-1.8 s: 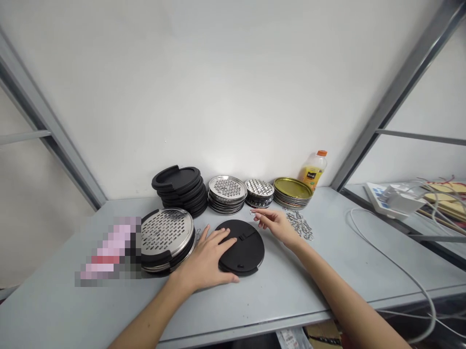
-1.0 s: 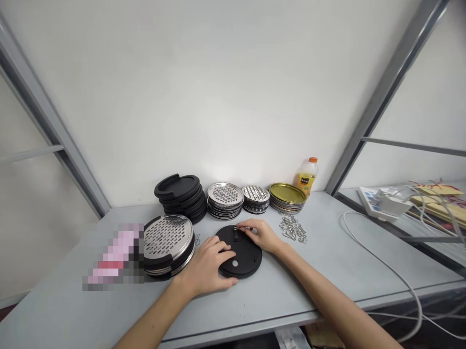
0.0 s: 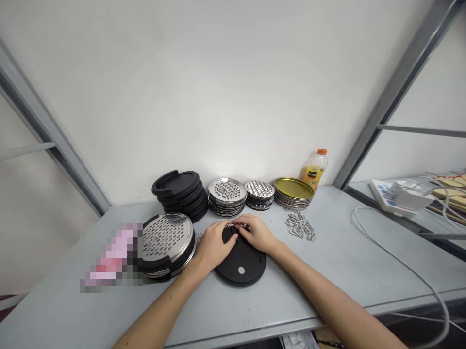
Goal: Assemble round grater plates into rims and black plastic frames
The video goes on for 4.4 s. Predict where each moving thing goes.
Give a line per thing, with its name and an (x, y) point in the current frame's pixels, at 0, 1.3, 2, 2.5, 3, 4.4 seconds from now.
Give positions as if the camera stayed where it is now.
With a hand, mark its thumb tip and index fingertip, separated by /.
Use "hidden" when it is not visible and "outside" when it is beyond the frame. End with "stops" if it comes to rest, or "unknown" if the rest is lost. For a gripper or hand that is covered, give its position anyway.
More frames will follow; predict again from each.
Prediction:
left hand: (233, 234)/(232, 222) (238, 237)/(233, 224) (236, 235)/(234, 225) (236, 234)/(234, 227) (237, 233)/(232, 230) (237, 233)/(233, 233)

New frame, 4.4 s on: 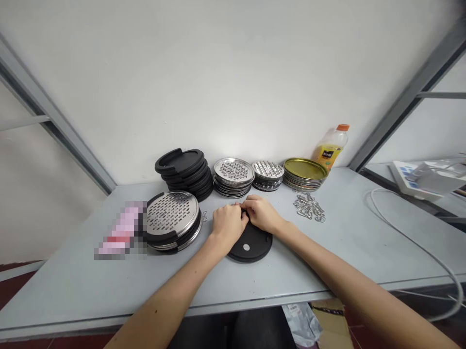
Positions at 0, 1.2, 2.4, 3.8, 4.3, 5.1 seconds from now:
round grater in black plastic frame: (248, 235) (246, 237) (242, 222) (257, 217) (250, 207) (245, 208)
small metal hanging hook: hidden (251, 199) (241, 197) hidden hidden (270, 213)
left hand: (242, 212)/(238, 212) (242, 207)/(238, 193) (250, 247)/(253, 222) (237, 225)/(252, 215) (231, 217)/(236, 205) (234, 212)/(235, 203)
right hand: (248, 208)/(238, 212) (249, 200)/(246, 197) (263, 206)/(246, 202) (256, 188)/(249, 194) (274, 173)/(260, 180) (264, 198)/(262, 193)

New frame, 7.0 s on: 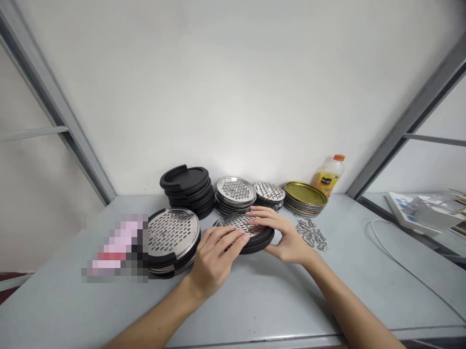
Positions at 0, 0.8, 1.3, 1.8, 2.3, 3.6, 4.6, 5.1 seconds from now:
round grater in black plastic frame: (244, 234) (245, 213) (157, 217) (166, 227) stops
left hand: (233, 242)/(249, 237) (204, 250)/(214, 243) (125, 227)/(128, 209) (131, 244)/(144, 220) (144, 259)/(144, 223) (130, 250)/(130, 223) (241, 252)/(245, 240) (240, 248)/(241, 237)
right hand: (262, 240)/(250, 223) (260, 223)/(260, 210) (174, 222)/(158, 214) (193, 234)/(170, 230) (194, 249)/(182, 232) (227, 216)/(218, 202) (256, 221)/(249, 216) (248, 227)/(243, 225)

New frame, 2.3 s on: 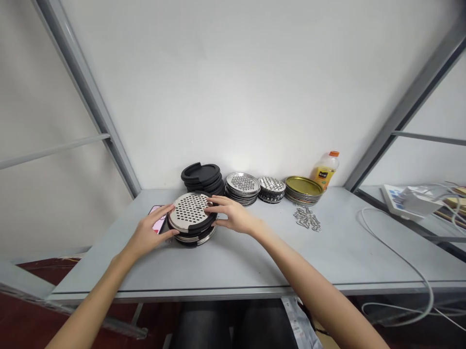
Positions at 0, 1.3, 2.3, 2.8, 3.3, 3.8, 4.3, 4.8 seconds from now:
gold round metal tray: (304, 186) (304, 186) (304, 186) (304, 186) (304, 186) (303, 183) (309, 177) (262, 206)
left hand: (178, 230)/(174, 206) (173, 219)/(170, 202) (248, 231)/(251, 222) (247, 228)/(248, 220) (248, 229)/(247, 219) (247, 230)/(247, 220) (247, 229)/(247, 219) (250, 220)/(253, 207)
right hand: (213, 224)/(204, 212) (237, 201)/(230, 190) (261, 208)/(255, 204) (254, 212)/(250, 211) (253, 216)/(249, 214) (296, 189)/(296, 179) (321, 179)/(317, 180) (281, 189)/(277, 191)

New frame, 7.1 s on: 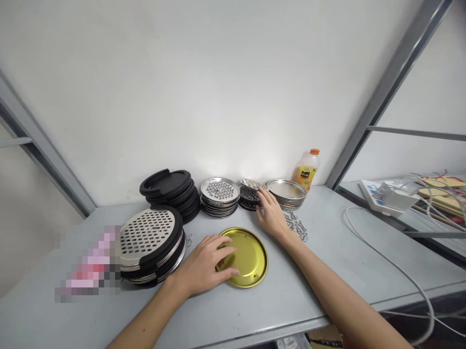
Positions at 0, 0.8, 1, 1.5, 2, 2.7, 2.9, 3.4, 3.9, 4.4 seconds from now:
small perforated metal grater disc: (253, 186) (253, 186) (253, 185) (253, 184) (252, 188) (256, 182) (247, 205) (233, 225) (239, 243) (241, 247)
left hand: (236, 272)/(239, 252) (236, 271)/(239, 252) (236, 271)/(239, 253) (235, 268)/(236, 254) (235, 267)/(236, 254) (231, 257)/(233, 241) (225, 244)/(224, 222) (216, 235)/(219, 233) (220, 241)/(227, 242) (221, 250)/(226, 257)
right hand: (258, 206)/(255, 191) (256, 208)/(252, 194) (256, 207)/(254, 190) (257, 198)/(255, 184) (255, 198)/(249, 194) (269, 182)/(258, 177) (263, 196)/(261, 197) (252, 217)/(252, 211) (247, 217)/(246, 220) (243, 223)/(242, 226)

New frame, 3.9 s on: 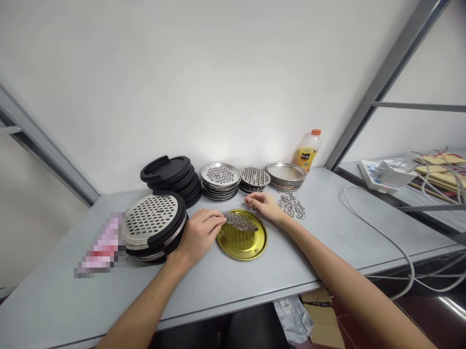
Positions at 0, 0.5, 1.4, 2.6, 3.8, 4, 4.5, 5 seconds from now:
small perforated metal grater disc: (240, 222) (242, 226) (242, 223) (241, 232) stops
left hand: (222, 221)/(228, 222) (223, 230)/(228, 235) (224, 227)/(229, 230) (232, 242)/(232, 218) (218, 227)/(228, 218) (220, 229)/(229, 219) (221, 231)/(229, 222) (221, 232)/(229, 215)
right hand: (247, 199)/(246, 202) (243, 205)/(242, 208) (243, 214)/(237, 207) (247, 254)/(228, 224) (244, 253)/(227, 223) (241, 250)/(226, 222) (244, 249)/(226, 226) (241, 248)/(224, 221)

